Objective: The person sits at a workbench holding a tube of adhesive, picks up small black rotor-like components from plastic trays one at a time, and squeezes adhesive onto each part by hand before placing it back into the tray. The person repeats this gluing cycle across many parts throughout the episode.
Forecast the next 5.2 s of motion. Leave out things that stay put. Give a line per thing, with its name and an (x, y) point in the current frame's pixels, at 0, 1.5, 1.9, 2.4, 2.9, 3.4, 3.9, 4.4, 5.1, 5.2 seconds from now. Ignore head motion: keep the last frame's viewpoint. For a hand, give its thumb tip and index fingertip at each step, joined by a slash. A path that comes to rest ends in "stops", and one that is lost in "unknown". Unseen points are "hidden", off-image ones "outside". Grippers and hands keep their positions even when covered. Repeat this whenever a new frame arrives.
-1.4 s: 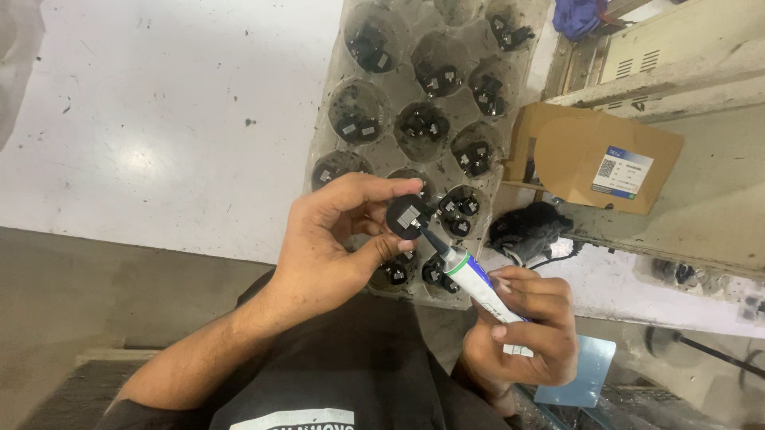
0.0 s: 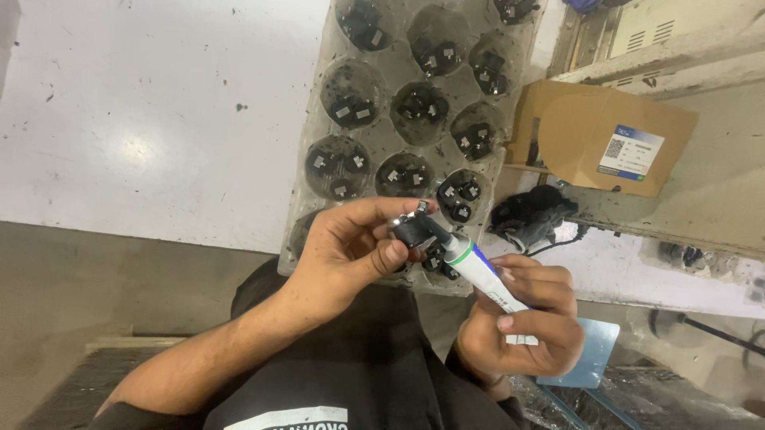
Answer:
white adhesive tube with black nozzle: (480, 275) (495, 269) (493, 265) (488, 259) (486, 261) (471, 285) (458, 288) (461, 292) (468, 294) (481, 286)
small black rotor-like component: (414, 229) (352, 75) stops
small black rotor-like component: (342, 112) (342, 112) (341, 109) (341, 106) (365, 180) (383, 240) (361, 251) (355, 256) (377, 251) (383, 256)
left hand: (403, 247)/(424, 206) (331, 80)/(347, 58) (337, 110)/(327, 92) (337, 120)/(329, 100) (390, 189)/(374, 153) (400, 238)/(400, 187) (372, 237)/(391, 191) (371, 246)/(392, 195) (395, 254)/(401, 200) (396, 257)/(405, 205)
right hand: (486, 269)/(513, 307) (490, 270)/(518, 297) (485, 268)/(516, 294) (484, 265)/(513, 286) (484, 270)/(519, 287) (469, 283)/(502, 318) (466, 291)/(486, 318) (465, 285)/(488, 323) (473, 287)/(499, 325) (480, 285)/(510, 320)

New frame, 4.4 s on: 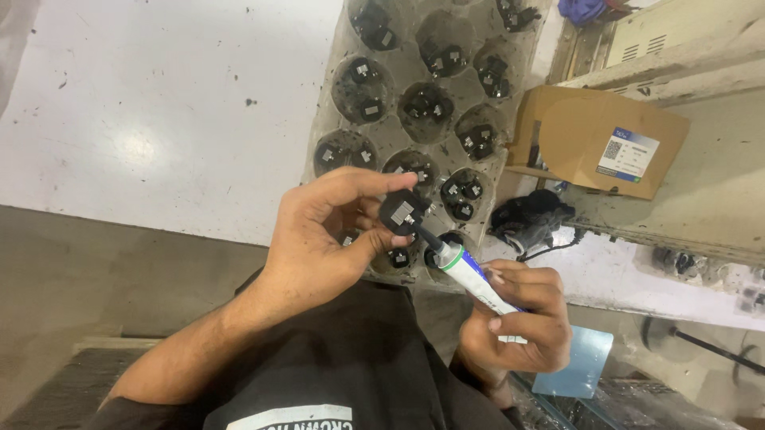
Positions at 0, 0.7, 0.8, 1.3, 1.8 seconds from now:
white adhesive tube with black nozzle: (473, 281) (481, 282) (494, 274) (488, 279) (485, 277)
small black rotor-like component: (403, 213) (410, 215) (413, 221) (419, 231) (418, 229)
left hand: (388, 233)/(413, 181) (411, 241)/(419, 189) (412, 244)/(422, 194) (412, 252)/(428, 210) (406, 242)/(428, 213)
right hand: (477, 275)/(501, 310) (486, 276)/(512, 311) (492, 274)/(523, 307) (488, 270)/(512, 307) (487, 272)/(511, 309)

